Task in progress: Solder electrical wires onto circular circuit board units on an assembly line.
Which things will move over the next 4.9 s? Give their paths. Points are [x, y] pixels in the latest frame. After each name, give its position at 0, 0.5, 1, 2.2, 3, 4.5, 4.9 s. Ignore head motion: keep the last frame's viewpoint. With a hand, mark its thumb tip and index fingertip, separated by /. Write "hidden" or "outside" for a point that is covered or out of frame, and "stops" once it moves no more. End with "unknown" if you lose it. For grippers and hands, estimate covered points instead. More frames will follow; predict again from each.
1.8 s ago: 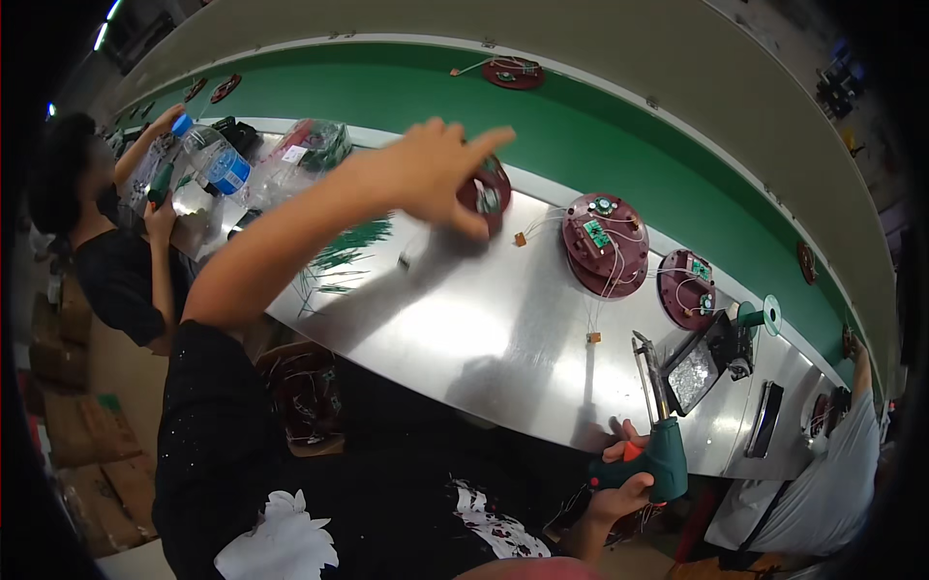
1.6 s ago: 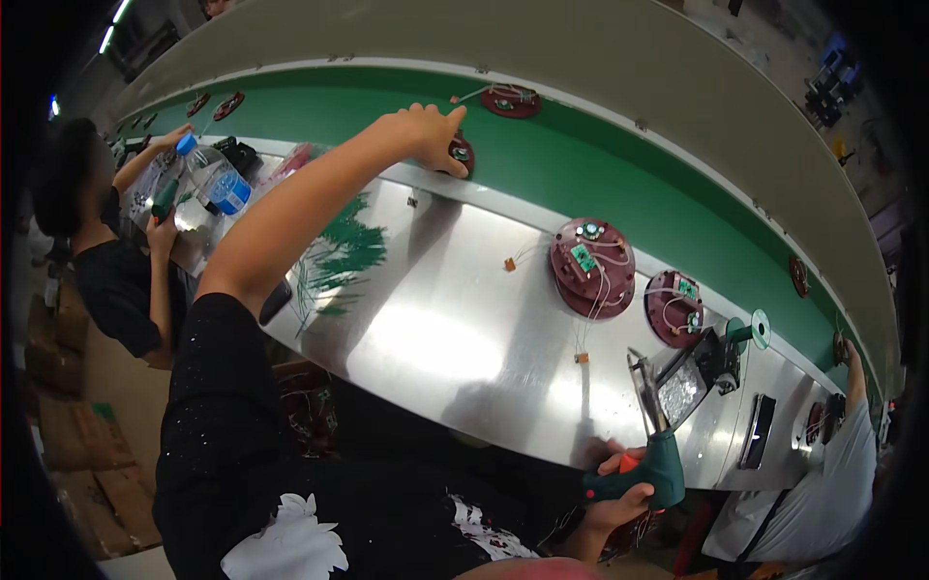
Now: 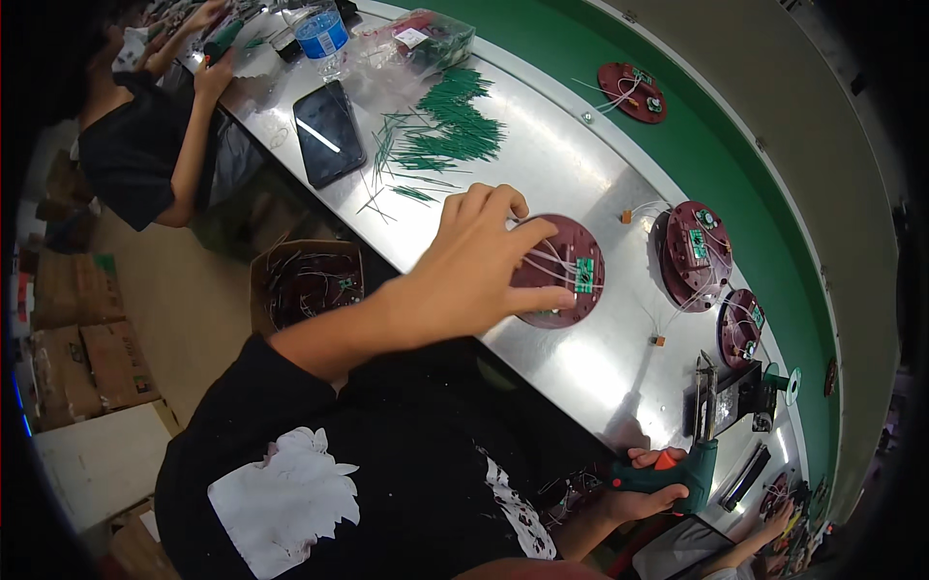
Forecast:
green soldering gun: [691, 470] [692, 468] [687, 474] [673, 433] [644, 467] [627, 469] [637, 476]
maroon circuit board disc: [556, 271] [556, 274] [556, 274] [606, 358] stops
left hand: [551, 293]/[541, 231] [421, 153]/[431, 145] [477, 181]/[481, 170] [611, 347]/[625, 344] [603, 337]/[609, 332] stops
right hand: [689, 494]/[673, 447] [685, 495]/[671, 449] [681, 499]/[671, 450] [672, 457]/[645, 404] [625, 488]/[633, 436] [603, 483]/[603, 451] [613, 495]/[613, 448]

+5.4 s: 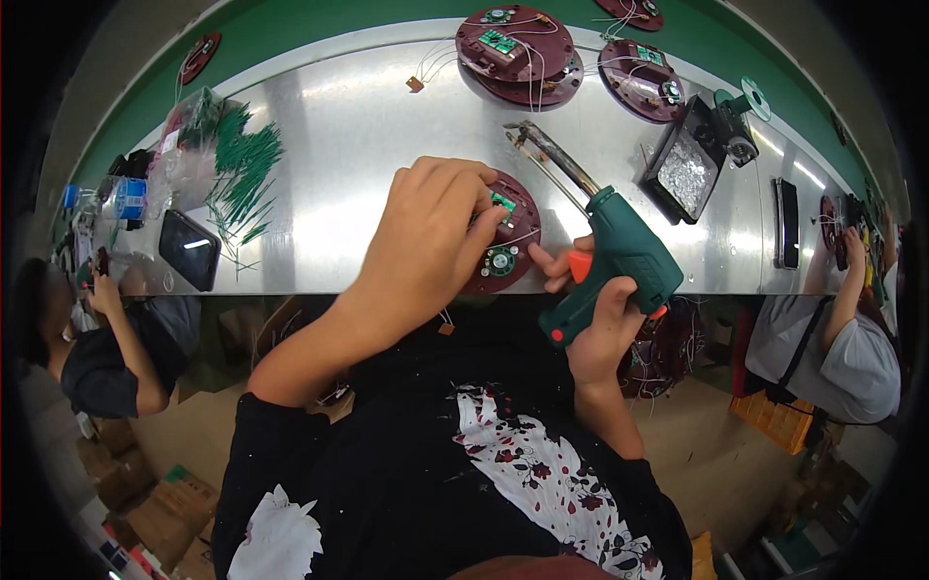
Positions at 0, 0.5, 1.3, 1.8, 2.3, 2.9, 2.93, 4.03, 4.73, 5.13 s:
green soldering gun: [624, 249] [654, 260] [655, 262] [668, 301] [649, 320] [692, 315] [695, 313] [683, 265] [703, 277] [702, 280]
maroon circuit board disc: [502, 235] [507, 242] [505, 250] [507, 254] [507, 254] [512, 256] [512, 254] [490, 240] stops
left hand: [490, 212]/[484, 203] [507, 209]/[506, 198] [529, 220]/[517, 214] [517, 224]/[507, 217] [517, 220]/[506, 216] [520, 224]/[510, 216] [521, 224]/[511, 215] [494, 202]/[488, 198] [415, 170]/[451, 159] [470, 292]/[511, 184]
right hand: [635, 291]/[580, 241] [672, 305]/[603, 244] [674, 312]/[601, 242] [672, 351]/[633, 275] [639, 360]/[610, 313] [696, 353]/[642, 294] [701, 352]/[647, 292] [647, 279]/[643, 255] [672, 287]/[664, 257] [678, 290]/[667, 262]

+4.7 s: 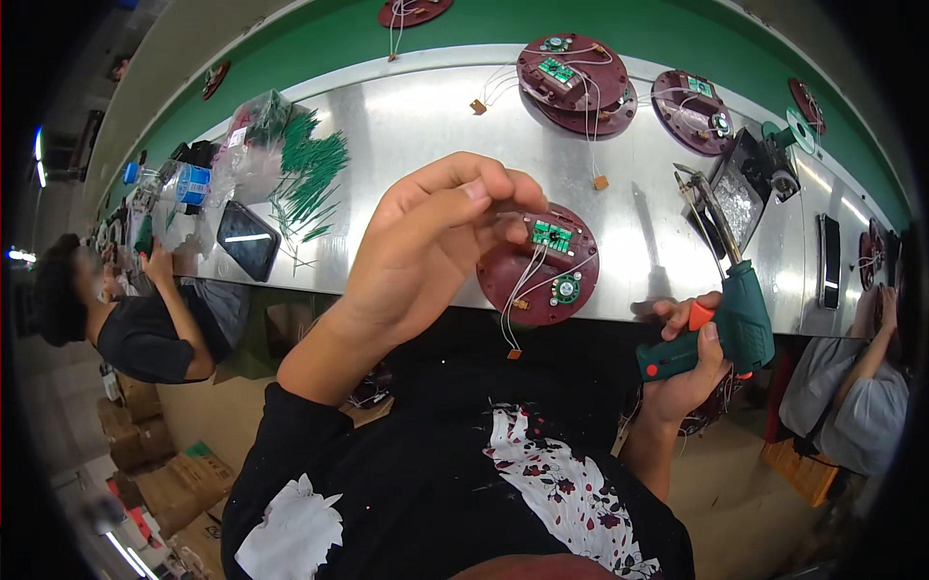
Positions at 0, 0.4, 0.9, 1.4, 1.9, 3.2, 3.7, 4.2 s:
green soldering gun: [740, 316] [739, 319] [736, 315] [731, 313] [762, 317] [722, 285] [722, 281] [721, 292]
maroon circuit board disc: [539, 264] [544, 265] [338, 28] [529, 9] stops
maroon circuit board disc: [415, 9] [415, 9] [415, 9] [476, 1] [425, 80] [485, 224] stops
left hand: [477, 195]/[510, 187] [518, 314]/[564, 215] [372, 45]/[319, 41] [498, 18]/outside [442, 98]/[412, 61] [316, 181]/[310, 178] [315, 169]/[312, 167] [363, 169]/[362, 157]
right hand: [709, 325]/[704, 295] [715, 328]/[707, 300] [714, 323]/[701, 298] [716, 324]/[700, 301] [753, 328]/[730, 300] [680, 285]/[680, 268] [679, 287]/[678, 267] [684, 299]/[681, 274]

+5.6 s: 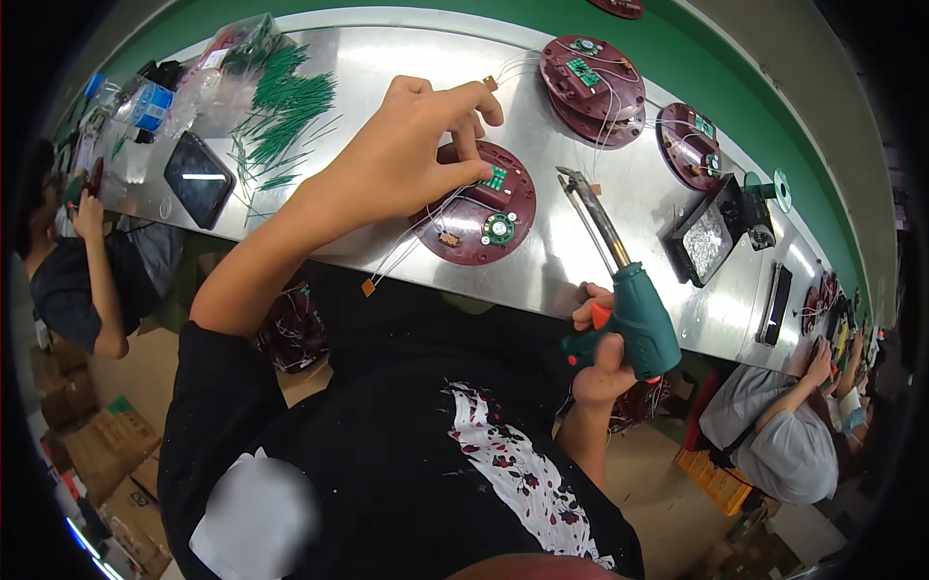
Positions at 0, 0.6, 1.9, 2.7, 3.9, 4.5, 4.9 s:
green soldering gun: [639, 316] [611, 322] [634, 320] [647, 322] [620, 316] [623, 317] [591, 309]
maroon circuit board disc: [479, 206] [483, 219] [483, 220] [481, 225] [485, 229] [481, 233] [502, 228]
left hand: [480, 166]/[493, 133] [483, 185]/[500, 154] [485, 183]/[495, 158] [494, 198]/[481, 193] [497, 203]/[477, 197] [495, 205]/[475, 200] [473, 196]/[453, 188]
right hand: [618, 336]/[603, 293] [576, 335]/[576, 305] [604, 331]/[597, 296] [623, 337]/[609, 287] [588, 335]/[582, 310] [592, 337]/[585, 309] [554, 318]/[581, 293]

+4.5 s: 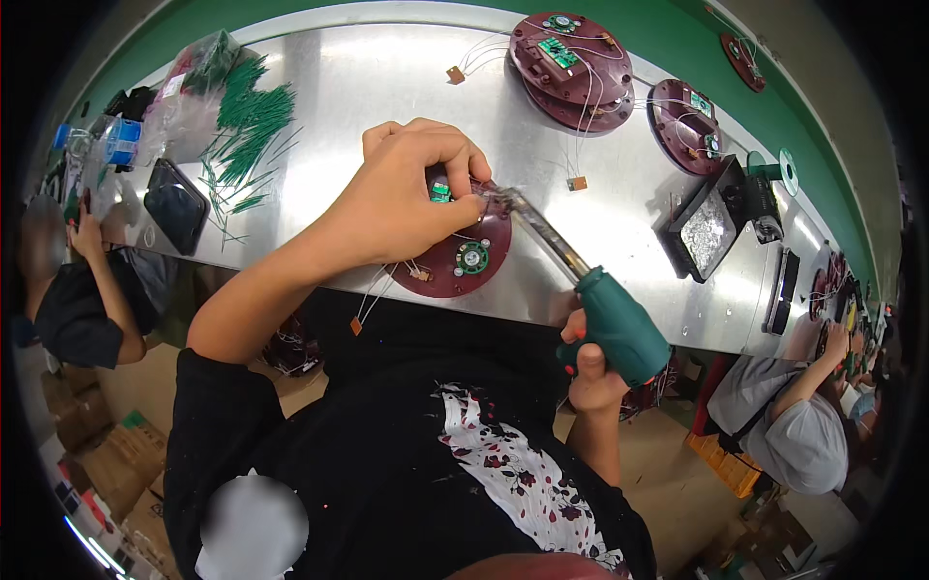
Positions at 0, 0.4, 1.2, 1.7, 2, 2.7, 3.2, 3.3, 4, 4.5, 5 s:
green soldering gun: [618, 322] [585, 309] [657, 360] [688, 390] [683, 373] [683, 391] [710, 399] [715, 384] [728, 389] [721, 393] [717, 391]
maroon circuit board disc: [456, 239] [520, 240] [497, 248] [468, 251] [463, 248] outside stops
left hand: [472, 205]/[449, 201] [449, 197]/[424, 191] [470, 194]/[448, 189] [474, 200]/[454, 193] [472, 229]/[474, 177] outside unknown
right hand: [582, 346]/[578, 311] [545, 321]/[575, 292] [602, 341]/[609, 329] [660, 365]/[664, 351] [655, 353]/[665, 336] [660, 376]/[657, 346] [679, 390]/[677, 358] [699, 377]/[696, 341] [708, 378]/[707, 341] [703, 383]/[697, 352] [697, 381]/[692, 349]

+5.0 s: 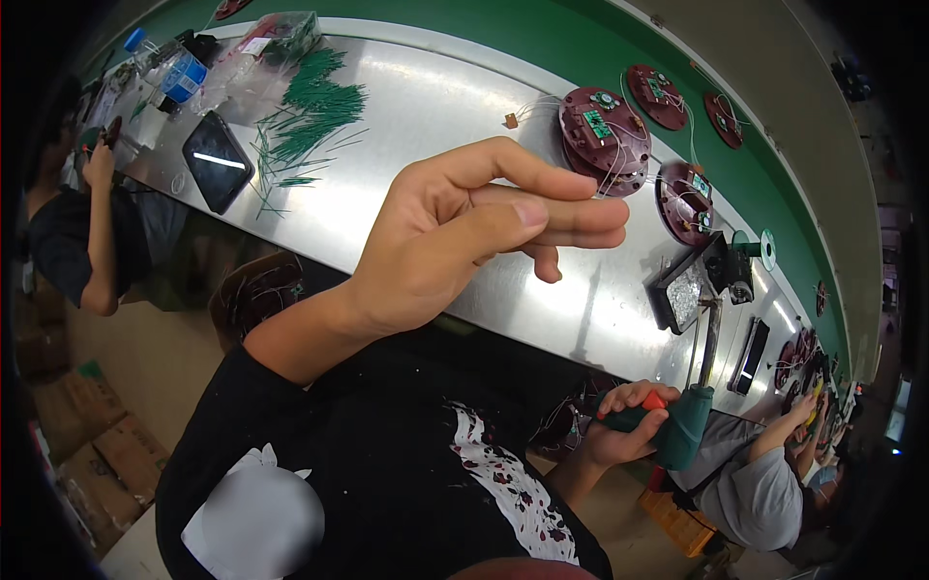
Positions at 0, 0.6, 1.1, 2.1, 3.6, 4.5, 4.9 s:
green soldering gun: [682, 423] [681, 426] [682, 425] [666, 461] [688, 405] [699, 348] [693, 359]
left hand: [535, 213]/[580, 192] [523, 201]/[572, 202] [522, 221]/[552, 212] [758, 168]/[761, 130] [499, 192]/[528, 106] [604, 379]/[658, 361] [605, 381]/[655, 363]
right hand: [666, 413]/[663, 387] [663, 414]/[660, 392] [663, 414]/[659, 391] [653, 462]/[650, 430] [689, 412]/[672, 384] [694, 419]/[678, 379] [674, 418]/[674, 384]

